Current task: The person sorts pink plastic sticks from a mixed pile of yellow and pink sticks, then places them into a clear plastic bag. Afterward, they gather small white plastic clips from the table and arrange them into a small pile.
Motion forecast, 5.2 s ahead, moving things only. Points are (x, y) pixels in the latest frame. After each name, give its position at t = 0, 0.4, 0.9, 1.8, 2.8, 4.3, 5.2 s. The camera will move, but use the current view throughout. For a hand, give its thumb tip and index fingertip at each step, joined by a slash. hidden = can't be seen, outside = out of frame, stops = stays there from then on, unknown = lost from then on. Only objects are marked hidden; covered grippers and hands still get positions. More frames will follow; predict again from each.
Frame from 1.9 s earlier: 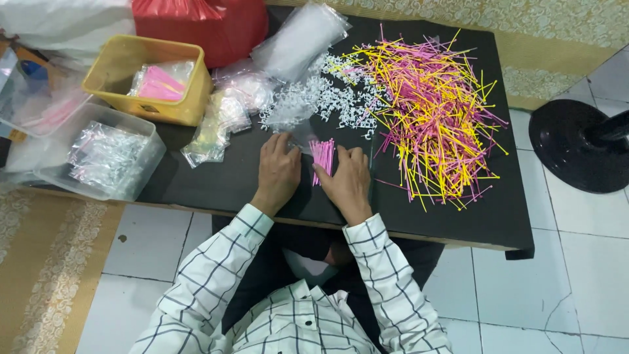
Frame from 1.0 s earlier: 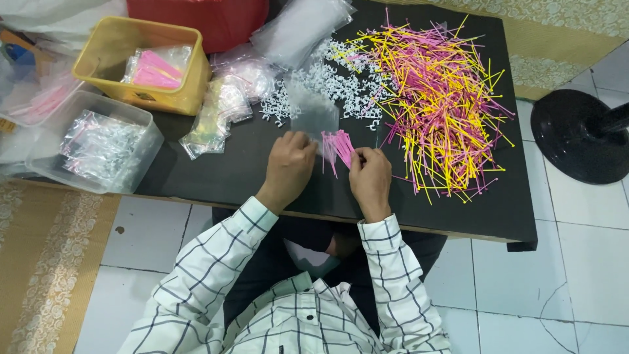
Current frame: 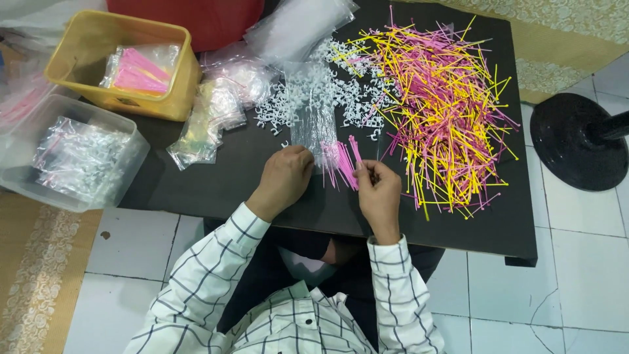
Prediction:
clear plastic bag: (312, 116) (314, 110) (306, 109) stops
bunch of pink plastic sticks: (343, 163) (339, 160) (331, 151) (339, 163) (335, 164) (326, 158) (324, 156)
left hand: (311, 162)/(310, 163) (322, 157)/(323, 153) (322, 160)/(322, 156) (313, 151)/(314, 147) (317, 155)/(318, 151) (311, 147)/(311, 144) (310, 147)/(311, 144)
right hand: (360, 165)/(354, 172) (349, 178)/(345, 183) (329, 165)/(333, 160) (344, 173)/(359, 163) (346, 187)/(346, 189) (355, 170)/(355, 171) (343, 170)/(359, 162)

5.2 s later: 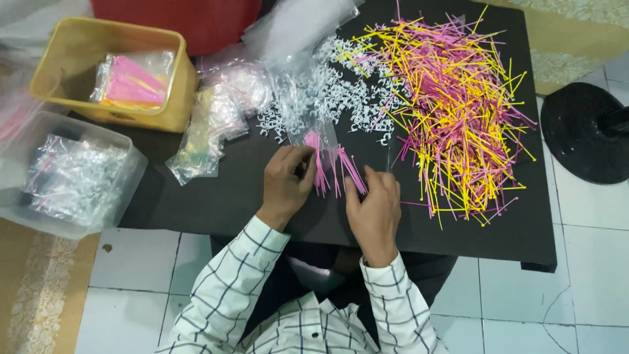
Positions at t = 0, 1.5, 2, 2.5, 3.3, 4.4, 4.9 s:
right hand: (349, 180)/(365, 169) (342, 180)/(360, 172) (357, 173)/(355, 176) (342, 180)/(343, 181) (355, 173)/(354, 178) (339, 159)/(341, 152) (338, 162)/(340, 160)

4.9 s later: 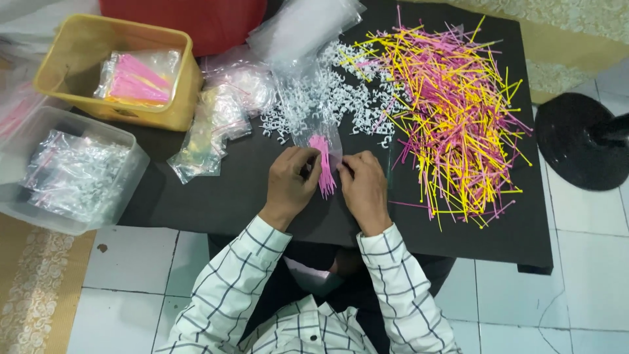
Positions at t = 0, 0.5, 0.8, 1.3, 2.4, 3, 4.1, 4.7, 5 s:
clear plastic bag: (310, 116) (312, 114) (311, 114) (310, 114) (312, 114) (322, 126) (349, 165) (353, 138) (363, 126)
bunch of pink plastic sticks: (322, 163) (323, 164) (323, 164) (324, 164) (325, 163) (336, 158) (347, 177) (354, 159) (351, 150)
left hand: (319, 157)/(319, 154) (317, 159)/(319, 155) (316, 159)/(318, 156) (316, 159)/(319, 156) (318, 159)/(320, 155) (333, 150)/(333, 148) (348, 153)/(348, 155) (355, 175)/(345, 115) (355, 122)/(344, 128)
right hand: (341, 165)/(342, 163) (340, 164)/(343, 159) (344, 165)/(345, 162) (345, 166)/(345, 166) (348, 169)/(348, 170) (342, 162)/(344, 152) (382, 170)/(368, 133) (378, 124)/(368, 129) (366, 127)/(373, 108)

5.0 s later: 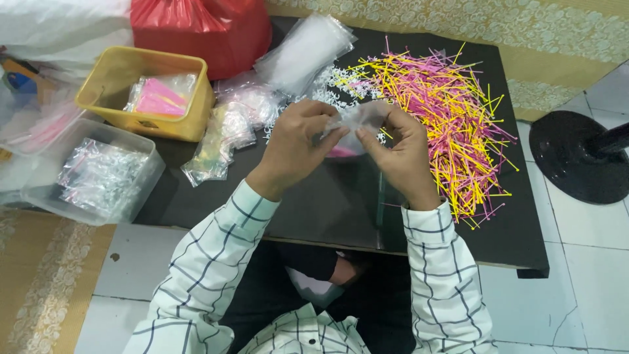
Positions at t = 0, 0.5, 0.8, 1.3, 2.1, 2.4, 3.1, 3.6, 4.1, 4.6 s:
clear plastic bag: (351, 131) (340, 200) (342, 204) (343, 202) (333, 197) (339, 189) (336, 193) (333, 219) (216, 114) (162, 73)
bunch of pink plastic sticks: (342, 151) (321, 183) (323, 182) (326, 180) (326, 179) (333, 180) (332, 189) (324, 215) (207, 121) (154, 74)
left hand: (344, 128)/(336, 133) (313, 195)/(314, 176) (317, 198)/(320, 185) (331, 199)/(327, 162) (323, 232)/(337, 216) (324, 210)/(323, 211) (313, 224)/(320, 215) (314, 226)/(316, 221) (207, 101)/(211, 95) (153, 59)/(159, 62)
right hand: (354, 131)/(358, 115) (351, 230)/(350, 224) (354, 223)/(356, 220) (354, 224)/(356, 221) (355, 224)/(346, 218) (358, 206)/(363, 202) (324, 235)/(333, 208) (357, 228)/(349, 219) (263, 128)/(264, 100) (185, 69)/(181, 41)

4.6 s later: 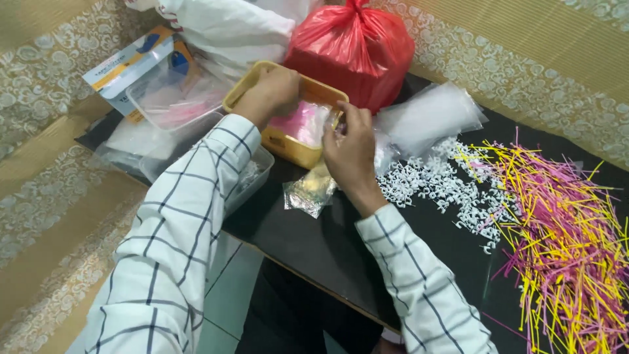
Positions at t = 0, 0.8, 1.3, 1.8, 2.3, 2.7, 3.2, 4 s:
bunch of pink plastic sticks: (295, 120) (289, 132) stops
left hand: (289, 100)/(292, 103) (441, 217)/(446, 192) (408, 213)/(400, 181) (419, 223)/(415, 188) (427, 224)/(435, 191) (413, 228)/(421, 224) (409, 228)/(415, 228) (410, 232)/(418, 230)
right hand: (329, 128)/(337, 103) (462, 229)/(483, 206) (425, 201)/(440, 181) (425, 208)/(433, 187) (456, 219)/(454, 195) (431, 238)/(431, 231) (431, 238)/(428, 233) (431, 245)/(428, 235)

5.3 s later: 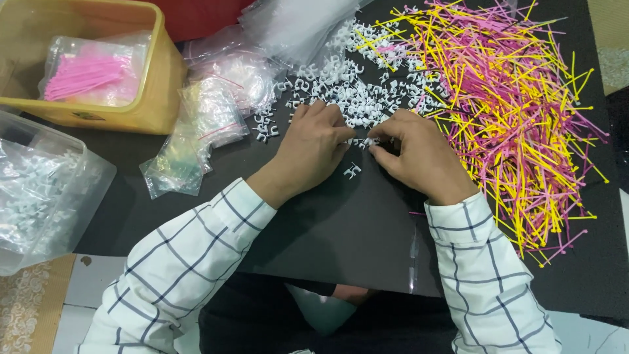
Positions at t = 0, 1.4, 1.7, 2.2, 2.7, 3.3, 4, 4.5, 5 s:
small white plastic clip: hidden (367, 144) (366, 163) (361, 179) stops
small white plastic clip: hidden hidden hidden hidden hidden (374, 150) (370, 156) (364, 161) (360, 162)
left hand: (340, 150)/(343, 143) (333, 165)/(337, 160) (333, 175)/(339, 173) (332, 159)/(345, 158) (331, 149)/(348, 144) (335, 170)/(347, 169) (346, 165)/(368, 148) (346, 166)/(365, 156) (342, 161)/(359, 155)
right hand: (382, 146)/(376, 139) (364, 146)/(362, 143) (365, 163)/(368, 161) (377, 162)/(358, 160) (387, 158)/(365, 155) (402, 153)/(380, 148) (402, 152)/(385, 145) (390, 156)/(380, 147) (381, 161)/(372, 155)

